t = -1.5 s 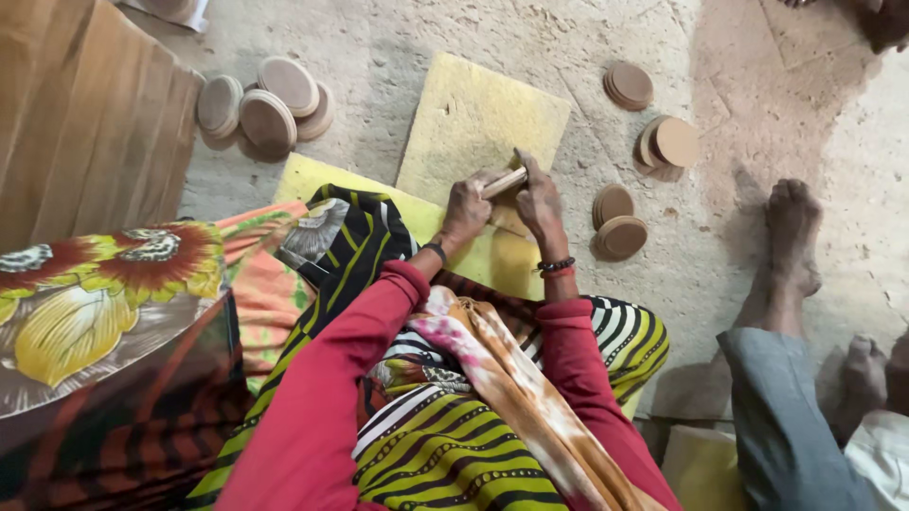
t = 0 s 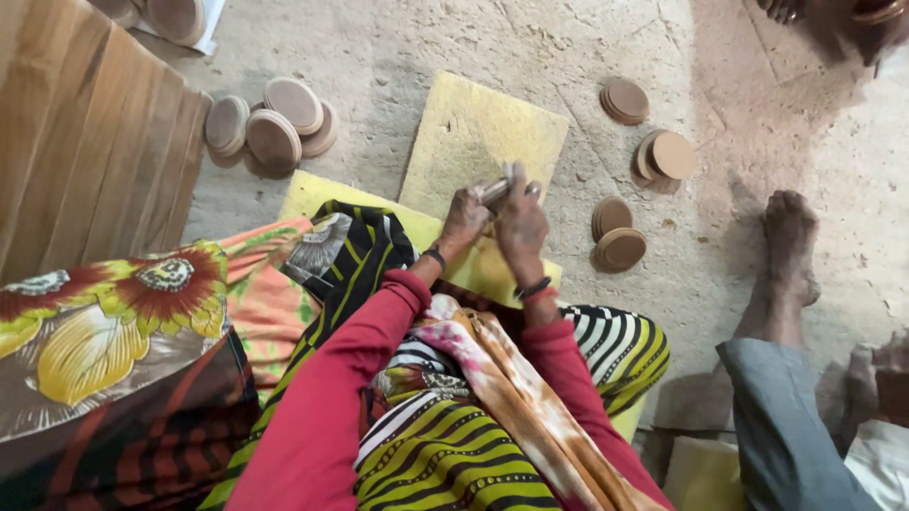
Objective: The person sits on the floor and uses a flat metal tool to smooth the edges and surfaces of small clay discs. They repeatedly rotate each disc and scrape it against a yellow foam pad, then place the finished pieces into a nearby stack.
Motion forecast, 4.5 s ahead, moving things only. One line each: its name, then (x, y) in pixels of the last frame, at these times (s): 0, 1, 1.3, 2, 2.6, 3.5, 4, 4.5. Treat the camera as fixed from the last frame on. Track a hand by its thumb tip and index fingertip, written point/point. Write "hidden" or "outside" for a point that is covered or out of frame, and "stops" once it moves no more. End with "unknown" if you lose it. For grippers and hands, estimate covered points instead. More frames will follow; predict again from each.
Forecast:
flat metal scraper: (507, 176) (680, 182) (655, 212) (666, 204) (583, 140) (522, 170) (518, 177) (517, 183)
small stack of clay discs with pale edges: (491, 192) (334, 185) (268, 182) stops
small stack of brown clay discs: (619, 250) (619, 250) (619, 250) (628, 236) (536, 180) (529, 172) stops
left hand: (489, 204)/(491, 182) (248, 102)/(245, 110) (311, 98)/(311, 96) (508, 161)/(514, 156) (530, 187)/(521, 188) (518, 186)/(516, 188) (511, 186)/(519, 178) (510, 186)/(514, 179)
right hand: (507, 204)/(524, 169) (633, 182)/(646, 163) (638, 191)/(651, 173) (653, 189)/(666, 172) (598, 152)/(607, 134) (522, 192)/(525, 167) (518, 201)/(514, 179) (517, 204)/(520, 182)

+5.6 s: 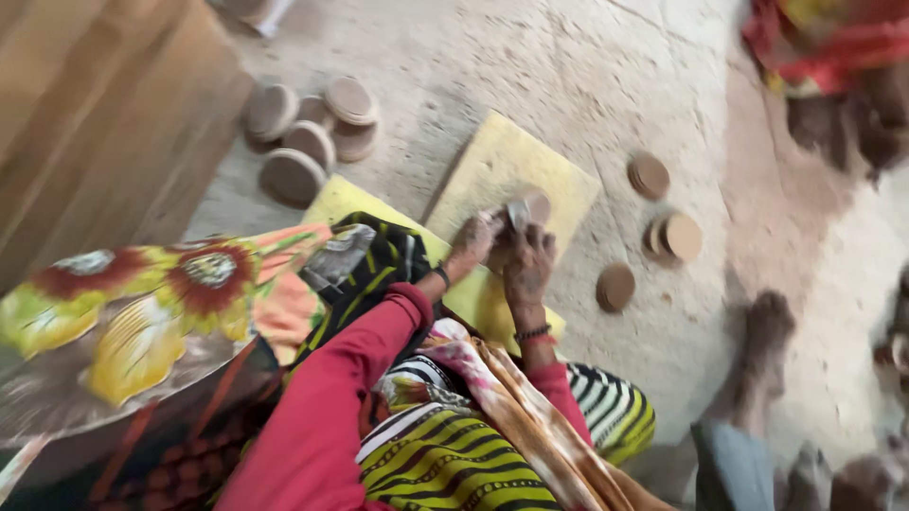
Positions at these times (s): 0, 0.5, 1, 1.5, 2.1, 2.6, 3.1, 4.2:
flat metal scraper: (517, 216) (507, 221) (509, 224) (515, 227) (540, 202) (540, 196) (533, 188) hidden
small stack of brown clay discs: (528, 209) (521, 213) (523, 212) (520, 214) (515, 214) (513, 214) (510, 211) (497, 214)
left hand: (507, 217)/(509, 212) (501, 219)/(501, 211) (499, 222)/(504, 215) (498, 221)/(502, 213) (499, 216)/(497, 211) (499, 215)/(494, 211) (498, 216)/(496, 209) (476, 220)/(477, 213)
right hand: (511, 248)/(513, 225) (508, 251)/(509, 225) (505, 253)/(508, 226) (517, 253)/(520, 222) (534, 217)/(537, 197) (537, 212)/(539, 197) (532, 200)/(531, 190) (479, 235)/(492, 223)

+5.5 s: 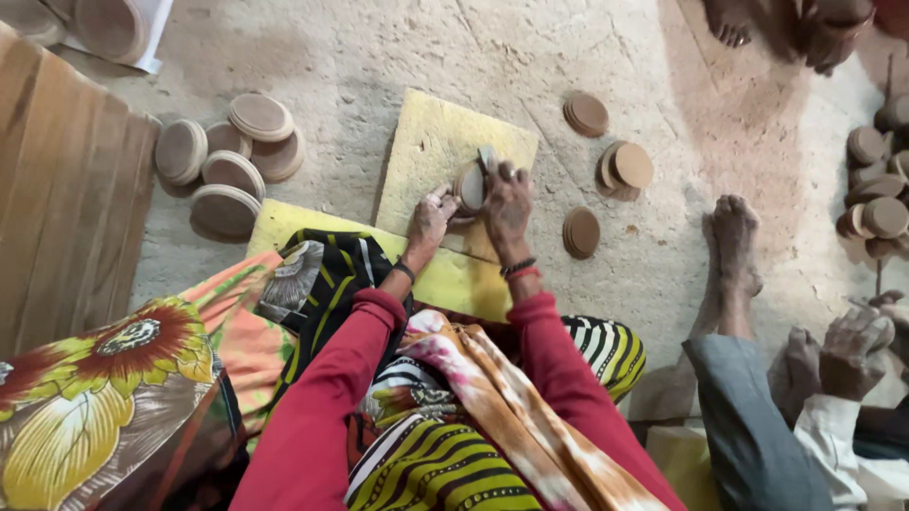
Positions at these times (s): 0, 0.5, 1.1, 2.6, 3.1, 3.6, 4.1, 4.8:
flat metal scraper: (487, 159) (483, 171) (463, 193) (462, 178) (485, 167) (495, 162) (491, 155) (480, 183)
small stack of brown clay discs: (472, 187) (470, 188) (479, 183) (480, 177) (474, 186) (479, 183) (476, 181) (490, 180)
left hand: (462, 193)/(452, 180) (461, 197)/(456, 189) (458, 198)/(456, 188) (468, 193)/(470, 181) (475, 200)/(469, 193) stops
right hand: (487, 177)/(487, 153) (486, 188)/(477, 167) (470, 223)/(466, 189) (469, 201)/(465, 176) (491, 185)/(483, 158) (498, 181)/(497, 157) (492, 172)/(491, 159) (483, 209)/(480, 191)

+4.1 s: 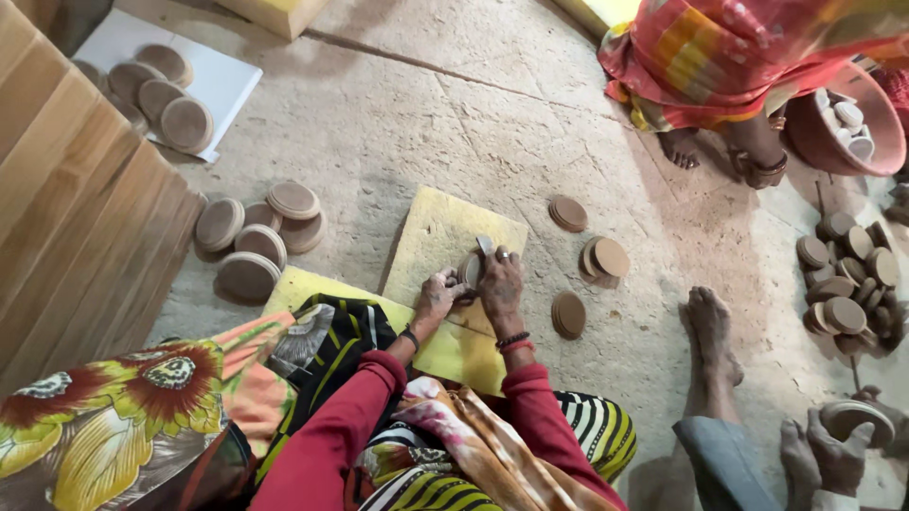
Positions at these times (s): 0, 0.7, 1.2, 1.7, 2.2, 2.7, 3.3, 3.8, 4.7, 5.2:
flat metal scraper: (486, 247) (475, 272) (465, 266) (467, 262) (471, 266) (480, 267) (481, 268) (473, 263) (460, 259) (476, 269)
right hand: (487, 262)/(486, 251) (477, 296)/(476, 279) (468, 289)/(466, 269) (473, 285)/(473, 262) (477, 289)/(475, 266) (479, 296)/(480, 276) (478, 294)/(484, 270) (472, 289)/(475, 266) (461, 280)/(461, 258) (473, 294)/(478, 270)

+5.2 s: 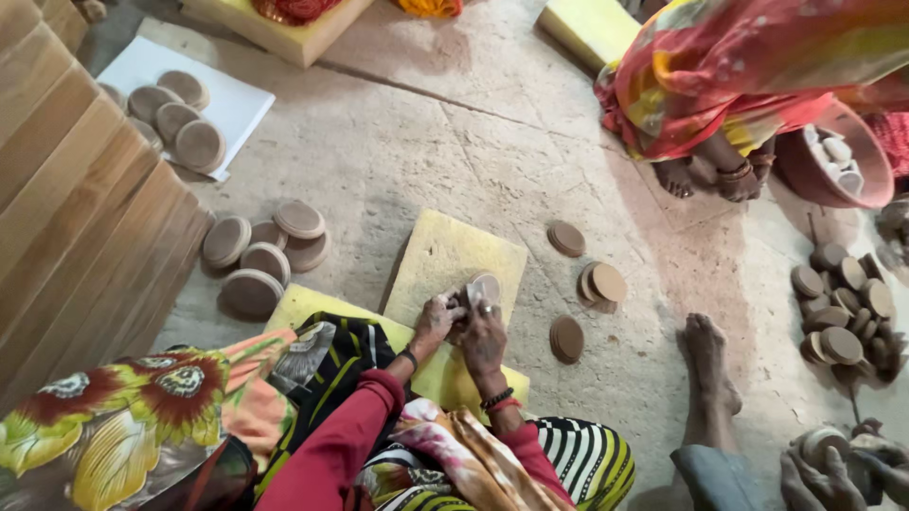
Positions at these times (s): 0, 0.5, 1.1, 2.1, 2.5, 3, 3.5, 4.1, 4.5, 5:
flat metal scraper: (474, 294) (481, 292) (459, 290) (457, 294) (527, 314) (489, 289) (484, 284) (443, 285) (452, 278) (449, 278)
small stack of brown clay discs: (484, 290) (481, 292) (482, 289) (481, 292) (468, 302) (448, 300) (434, 297) (450, 293) (468, 284) (468, 284)
left hand: (466, 308)/(466, 301) (469, 308)/(466, 303) (465, 301)/(462, 294) (459, 305)/(451, 299) (452, 320)/(446, 323) (458, 309)/(458, 273) (430, 281)/(424, 272) (434, 299)/(437, 289) (451, 287)/(456, 278) (449, 289)/(451, 287)
right hand: (471, 318)/(476, 294) (482, 314)/(484, 289) (455, 317)/(460, 292) (452, 323)/(462, 289) (534, 298)/(530, 295) (498, 284)/(489, 290) (495, 276)/(487, 273) (446, 305)/(449, 285) (460, 302)/(455, 290) (456, 301)/(454, 284)

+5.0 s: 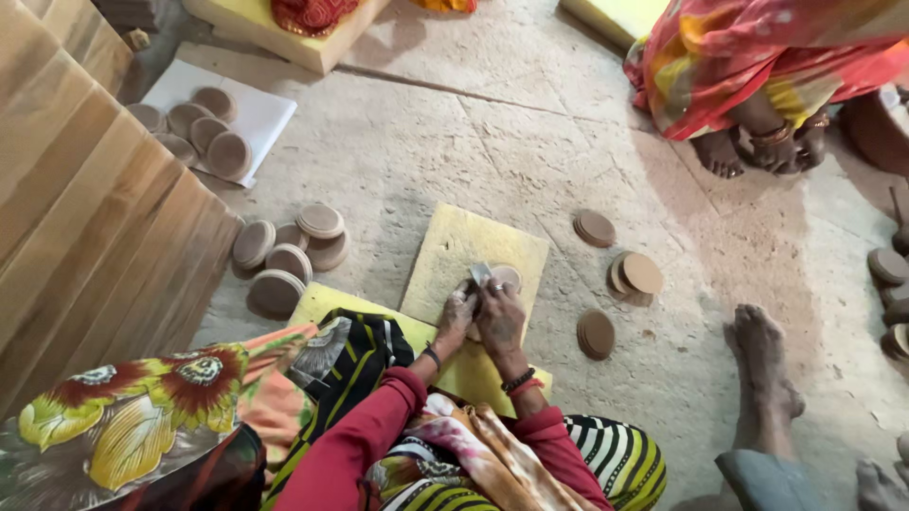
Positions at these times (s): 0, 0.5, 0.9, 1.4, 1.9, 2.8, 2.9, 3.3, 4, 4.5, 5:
flat metal scraper: (481, 274) (507, 265) (509, 253) (487, 268) (483, 276) (476, 276) (479, 277) (479, 283) (449, 287) (469, 286) (470, 280)
small stack of brown clay discs: (503, 280) (490, 282) (476, 271) (488, 292) (479, 290) (469, 300) (466, 301) (458, 297) (464, 294) (451, 304) (458, 298)
left hand: (483, 285)/(485, 283) (490, 288)/(483, 283) (480, 275)/(473, 261) (492, 300)/(496, 290) (484, 292)/(486, 284) (475, 314)/(478, 291) (473, 313)/(477, 290) (467, 317)/(472, 287) (463, 312)/(466, 291) (461, 321)/(467, 297) (466, 315)/(466, 291)
right hand: (489, 297)/(487, 280) (516, 285)/(516, 266) (512, 274)/(509, 263) (499, 296)/(492, 267) (489, 306)/(494, 273) (481, 296)/(477, 270) (479, 306)/(483, 275) (462, 310)/(478, 276) (459, 327)/(468, 282) (468, 319)/(475, 278) (471, 302)/(472, 272)

